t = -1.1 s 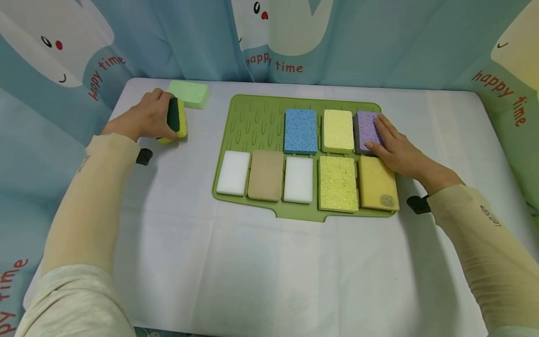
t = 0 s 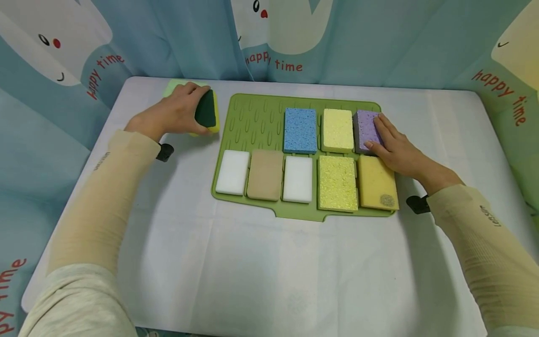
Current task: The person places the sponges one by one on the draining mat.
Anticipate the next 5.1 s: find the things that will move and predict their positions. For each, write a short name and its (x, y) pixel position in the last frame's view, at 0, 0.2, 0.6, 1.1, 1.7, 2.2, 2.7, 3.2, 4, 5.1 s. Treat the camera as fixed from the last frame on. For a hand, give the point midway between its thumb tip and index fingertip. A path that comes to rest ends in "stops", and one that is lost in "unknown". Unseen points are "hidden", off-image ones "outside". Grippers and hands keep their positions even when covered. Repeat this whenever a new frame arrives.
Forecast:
green and yellow scouring sponge: (205, 111) (211, 112) (221, 114) (239, 117) (254, 120) (265, 121) (267, 125) stops
left hand: (220, 109) (228, 112) (239, 113) (258, 116) (274, 118) (283, 119) (286, 124) (283, 123) (258, 102) (274, 121)

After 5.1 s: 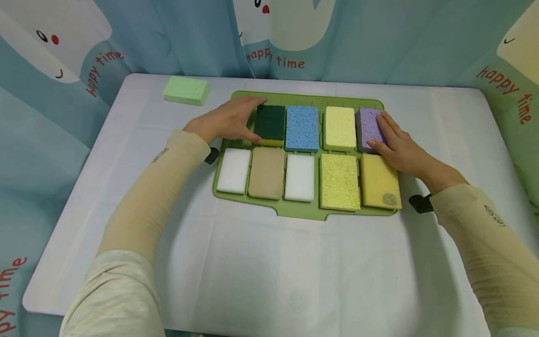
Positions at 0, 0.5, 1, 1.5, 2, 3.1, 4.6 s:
light green sponge: (186, 90) (186, 90) (186, 90) (186, 90) (190, 88) (194, 95) (207, 107)
left hand: (276, 119) (252, 98) (222, 86) (205, 82) (202, 83) (202, 89) (229, 103)

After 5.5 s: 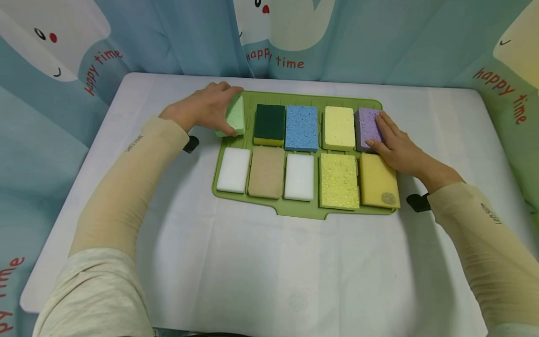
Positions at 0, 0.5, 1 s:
light green sponge: (232, 115) (237, 122) (240, 125)

